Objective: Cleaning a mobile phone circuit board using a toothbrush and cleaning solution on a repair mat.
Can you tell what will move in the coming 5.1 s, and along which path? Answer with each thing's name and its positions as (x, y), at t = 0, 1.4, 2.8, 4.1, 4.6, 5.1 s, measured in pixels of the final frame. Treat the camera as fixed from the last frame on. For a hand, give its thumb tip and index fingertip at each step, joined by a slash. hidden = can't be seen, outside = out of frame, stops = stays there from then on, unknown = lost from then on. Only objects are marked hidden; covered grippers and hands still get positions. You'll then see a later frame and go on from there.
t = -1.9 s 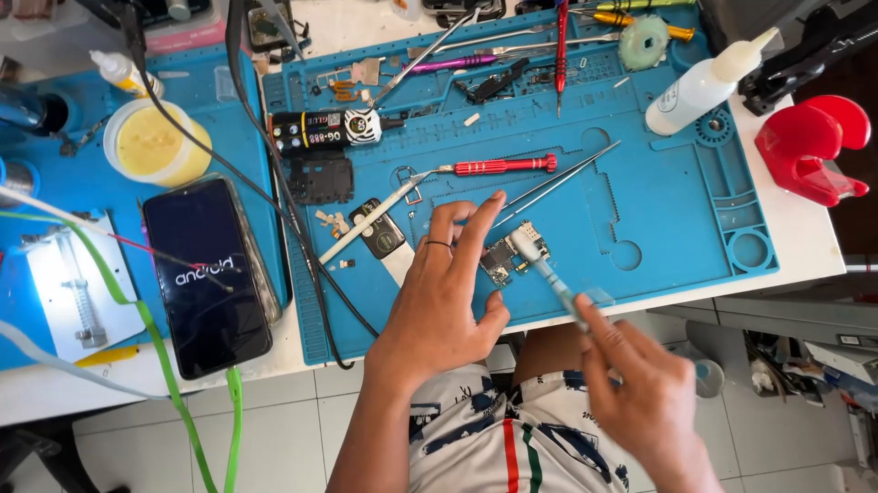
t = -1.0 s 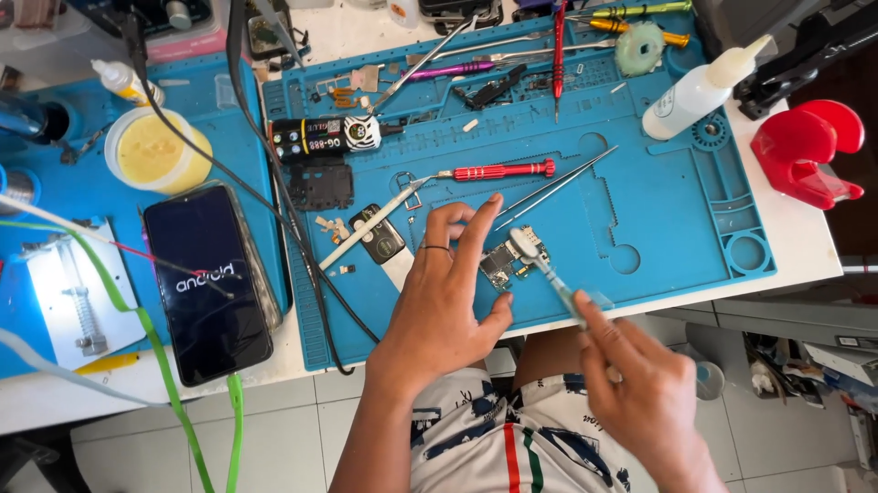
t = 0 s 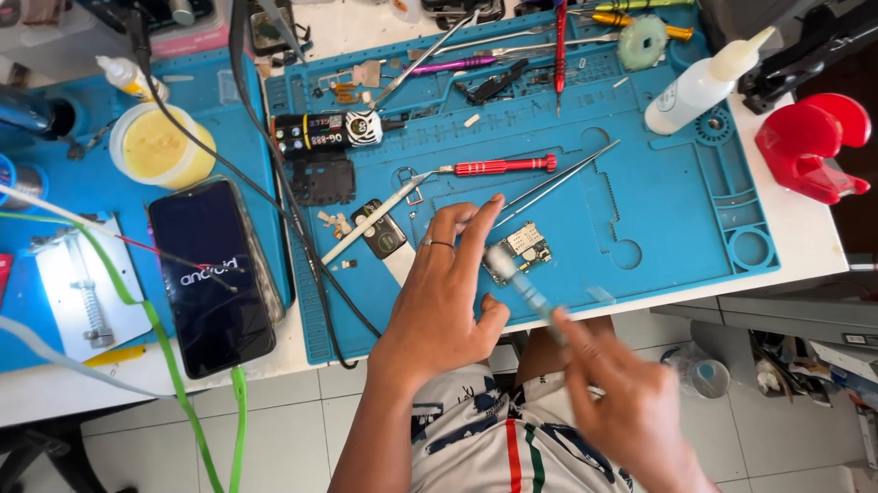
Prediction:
green and white toothbrush: (546, 311) (537, 328) (563, 293) (594, 277) (640, 290) (626, 301)
phone circuit board: (517, 255) (493, 277) (500, 270) (501, 266) (501, 270) (514, 279)
left hand: (489, 299)/(501, 202) (501, 298)/(501, 196) (503, 291)/(488, 192) (503, 290)/(490, 192) (468, 260)/(498, 214) (505, 297)/(523, 237)
right hand: (574, 354)/(562, 312) (578, 362)/(551, 328) (594, 337)/(576, 300) (622, 320)/(610, 278) (645, 337)/(663, 303) (631, 344)/(645, 308)

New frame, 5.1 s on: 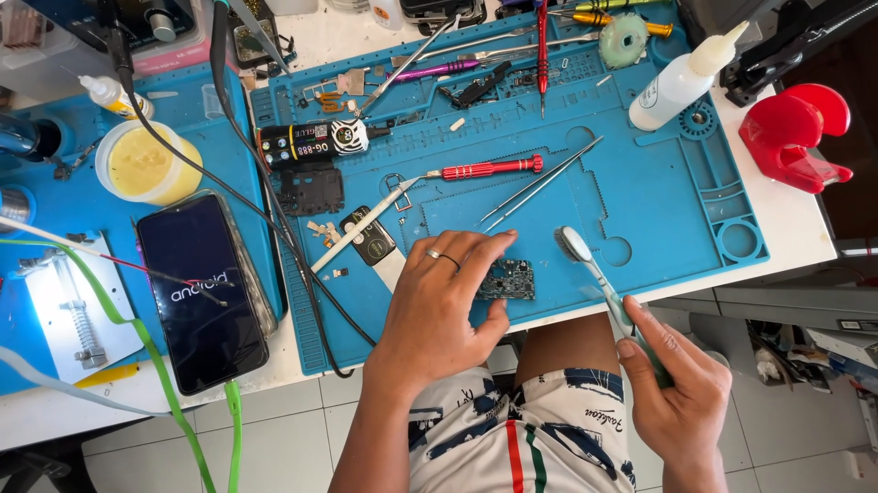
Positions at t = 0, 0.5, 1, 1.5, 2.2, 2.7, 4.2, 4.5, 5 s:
green and white toothbrush: (613, 299) (568, 327) (538, 326) (586, 288) (655, 168) stops
phone circuit board: (503, 279) (503, 268) (504, 269) (503, 271) (502, 250) stops
translucent squeeze bottle with nozzle: (678, 86) (678, 86) (678, 86) (678, 86) (678, 86) (651, 221) (642, 254) (643, 252) (728, 136)
left hand: (496, 298)/(511, 237) (502, 295)/(498, 218) (494, 298)/(496, 221) (498, 296)/(495, 219) (496, 272)/(482, 208) (488, 282)/(467, 199) stops
right hand: (624, 341)/(636, 304) (589, 371)/(588, 327) (575, 365)/(558, 327) (614, 327)/(600, 324) (672, 130)/(736, 56) (630, 249)/(658, 188) (625, 275)/(642, 226) (620, 277)/(639, 224) (673, 154)/(735, 122)

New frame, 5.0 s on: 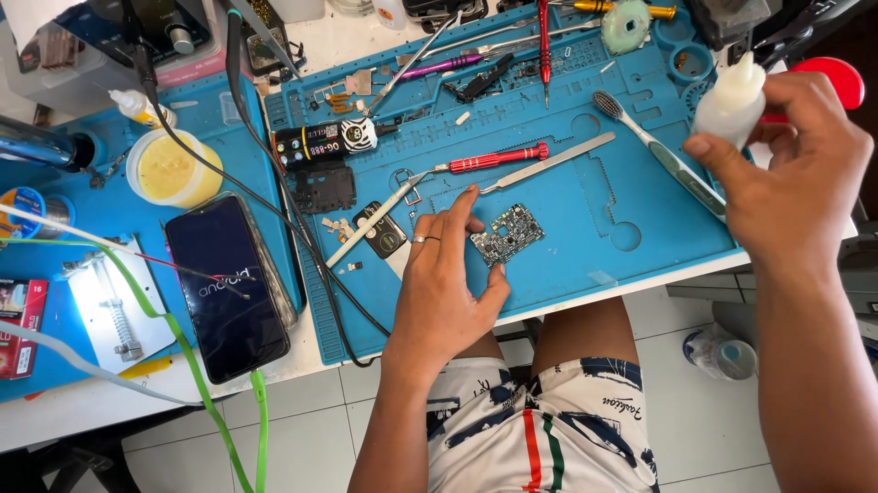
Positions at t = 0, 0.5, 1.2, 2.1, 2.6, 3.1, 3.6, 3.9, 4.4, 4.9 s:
green and white toothbrush: (658, 151) (658, 151) (658, 151) (571, 252) (522, 289) (530, 280) (553, 258) (550, 268) (533, 292) (541, 304)
translucent squeeze bottle with nozzle: (727, 114) (698, 82) (664, 44) stops
left hand: (496, 265)/(477, 192) (496, 265)/(477, 193) (494, 262)/(477, 194) (503, 259)/(479, 193) (494, 275)/(488, 190) (501, 274)/(483, 187) (500, 274)/(491, 191) (501, 274)/(493, 193) (498, 276)/(495, 192) (495, 275)/(506, 196)
right hand: (676, 136)/(738, 100) (662, 102)/(718, 62) (677, 158)/(711, 127) (596, 305)/(588, 261) (560, 341)/(541, 300) (562, 333)/(547, 290) (586, 306)/(569, 261) (574, 317)/(561, 277) (568, 341)/(550, 300) (576, 349)/(559, 310)

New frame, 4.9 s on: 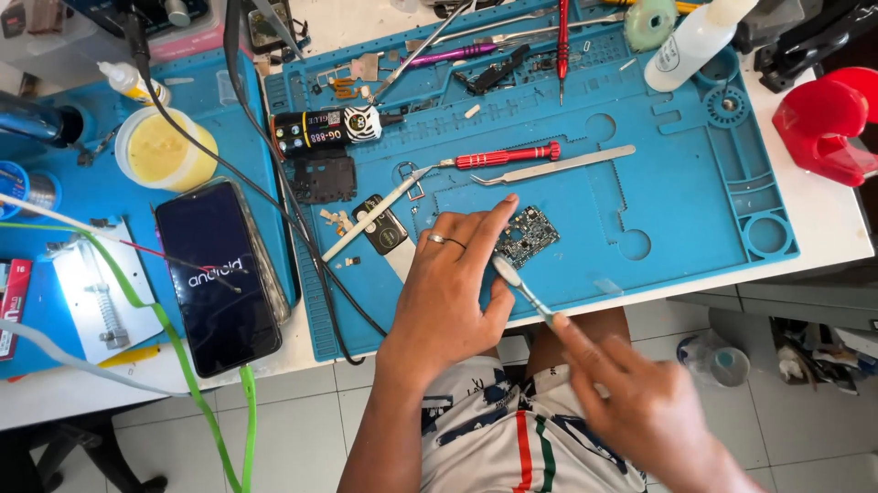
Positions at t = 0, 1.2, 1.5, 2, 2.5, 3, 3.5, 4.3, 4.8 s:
green and white toothbrush: (546, 315) (571, 303) (594, 281) (592, 284) (581, 290) (565, 305) (547, 318) (563, 290) (586, 266)
left hand: (497, 279)/(514, 198) (486, 263)/(527, 208) (479, 261)/(525, 207) (492, 257)/(524, 204) (492, 253)/(521, 206) (483, 260)/(519, 207) (483, 260)/(520, 209) (484, 254)/(505, 192) (489, 253)/(499, 187)
right hand: (576, 358)/(561, 318) (596, 348)/(583, 307) (610, 327)/(609, 284) (603, 329)/(605, 284) (595, 334)/(592, 295) (588, 347)/(574, 310) (578, 359)/(561, 325) (589, 332)/(575, 293) (600, 310)/(599, 269)

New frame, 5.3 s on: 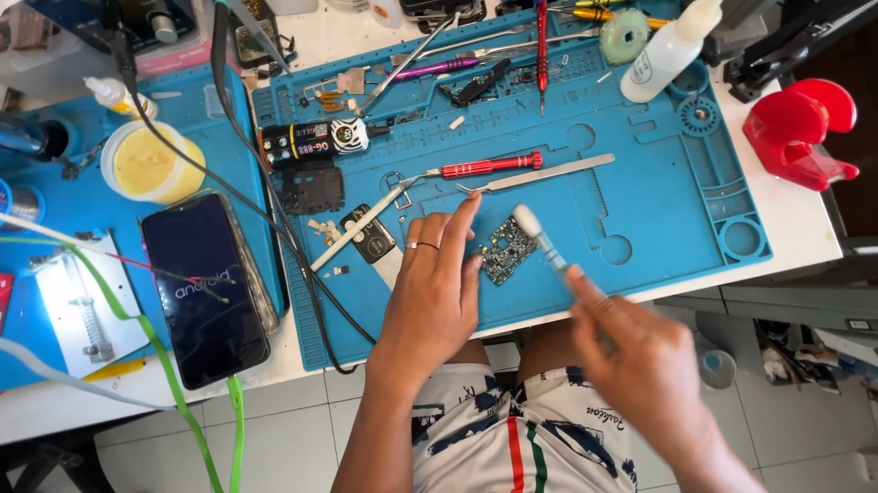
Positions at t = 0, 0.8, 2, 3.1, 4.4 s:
green and white toothbrush: (565, 270) (531, 288) (543, 283) (541, 331) (559, 320)
phone circuit board: (505, 251) (508, 250) (509, 260) (516, 263) (518, 264)
left hand: (475, 257)/(478, 197) (474, 257)/(471, 195) (472, 257)/(480, 208) (480, 277)/(494, 224) (467, 270)/(494, 227)
right hand: (581, 311)/(574, 270) (554, 330)/(543, 291) (566, 324)/(555, 282) (561, 373)/(555, 332) (584, 365)/(573, 326)

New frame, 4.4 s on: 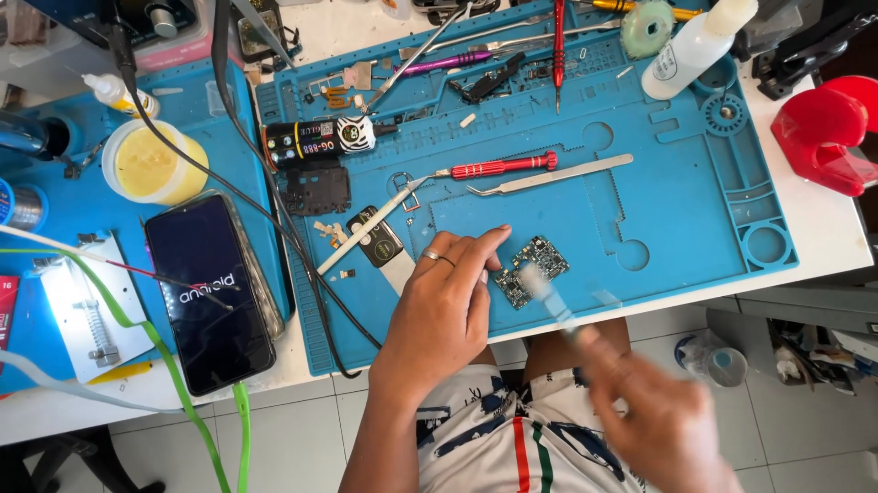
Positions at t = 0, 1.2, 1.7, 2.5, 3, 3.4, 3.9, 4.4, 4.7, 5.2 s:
green and white toothbrush: (571, 326) (561, 341) (565, 328) (570, 309) (550, 317) (586, 292) (578, 311) (558, 330) (557, 340) (577, 330)
left hand: (478, 276)/(506, 233) (515, 307)/(523, 231) (515, 307)/(525, 227) (521, 306)/(513, 211) (520, 307)/(506, 204) (524, 308)/(508, 204) (519, 313)/(519, 206) (499, 291)/(528, 220) stops
right hand: (596, 372)/(586, 334) (589, 380)/(578, 345) (593, 369)/(583, 334) (592, 352)/(582, 313) (576, 360)/(564, 323) (604, 333)/(600, 296) (601, 353)/(591, 316) (587, 375)/(579, 338) (585, 384)/(578, 345) (611, 373)/(595, 338)

